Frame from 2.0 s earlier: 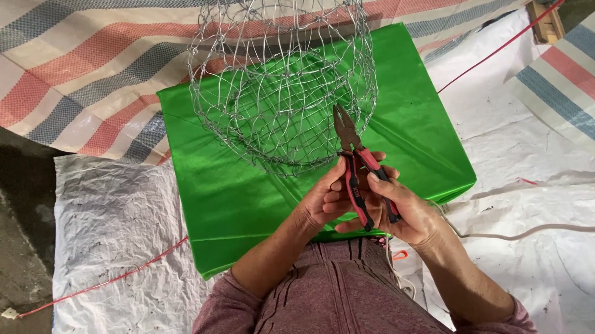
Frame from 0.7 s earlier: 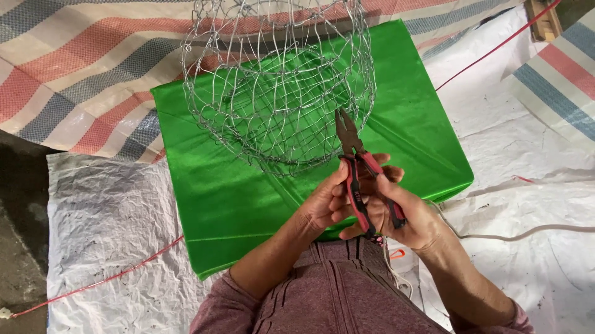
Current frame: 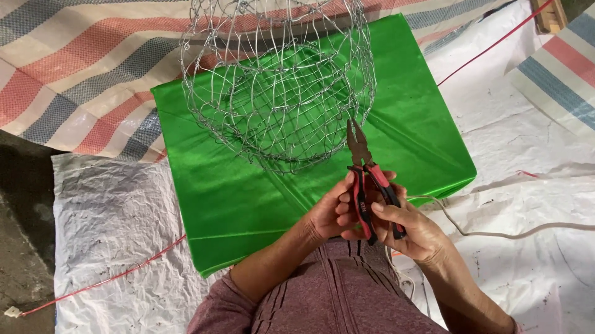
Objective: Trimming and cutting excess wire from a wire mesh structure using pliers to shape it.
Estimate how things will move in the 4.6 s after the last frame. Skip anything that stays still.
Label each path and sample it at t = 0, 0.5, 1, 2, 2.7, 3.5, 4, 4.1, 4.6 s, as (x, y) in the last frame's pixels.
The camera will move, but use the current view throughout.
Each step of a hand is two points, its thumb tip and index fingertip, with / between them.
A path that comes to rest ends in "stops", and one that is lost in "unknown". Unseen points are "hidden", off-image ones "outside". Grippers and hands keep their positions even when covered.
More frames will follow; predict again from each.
red and black pliers: (367, 175) (359, 171) (385, 150) (394, 24) (405, 39) (384, 112) (345, 183) (339, 187) (337, 176)
wire mesh basket: (278, 78) (278, 78) (278, 78) (275, 67) (262, 55) (260, 81) (253, 83) stops
left hand: (353, 169)/(391, 169) (347, 164)/(386, 160) (337, 182)/(345, 166) (220, 46)/(229, 64) outside (155, 14)/(169, 14) (287, 192)/(300, 189) (307, 196)/(322, 177) (329, 179)/(352, 156)
right hand: (359, 195)/(362, 198) (349, 196)/(361, 189) (375, 180)/(363, 172) (374, 50)/(374, 48) (380, 70)/(376, 61) (364, 142)/(368, 122) (363, 211)/(346, 200) (366, 209)/(345, 203) (371, 179)/(350, 181)

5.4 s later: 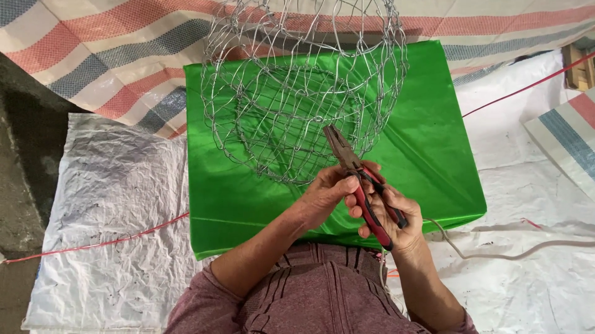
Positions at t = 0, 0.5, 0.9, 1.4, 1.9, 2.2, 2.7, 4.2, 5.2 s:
red and black pliers: (360, 181) (357, 178) (355, 176) (352, 176) (349, 183) (344, 192) (342, 185) (347, 188) (344, 197)
left hand: (357, 179)/(371, 169) (361, 177)/(367, 175) (356, 176)/(365, 171) (352, 175)/(363, 168) (343, 178)/(366, 161) (334, 185)/(360, 171) (327, 183)/(364, 187) (333, 182)/(366, 195) (329, 190)/(367, 195)
right hand: (388, 192)/(372, 189) (384, 187)/(364, 191) (375, 188)/(363, 191) (364, 193)/(366, 195) (371, 195)/(355, 191) (368, 202)/(348, 199) (357, 204)/(338, 195) (354, 214)/(342, 184) (358, 215)/(333, 194)

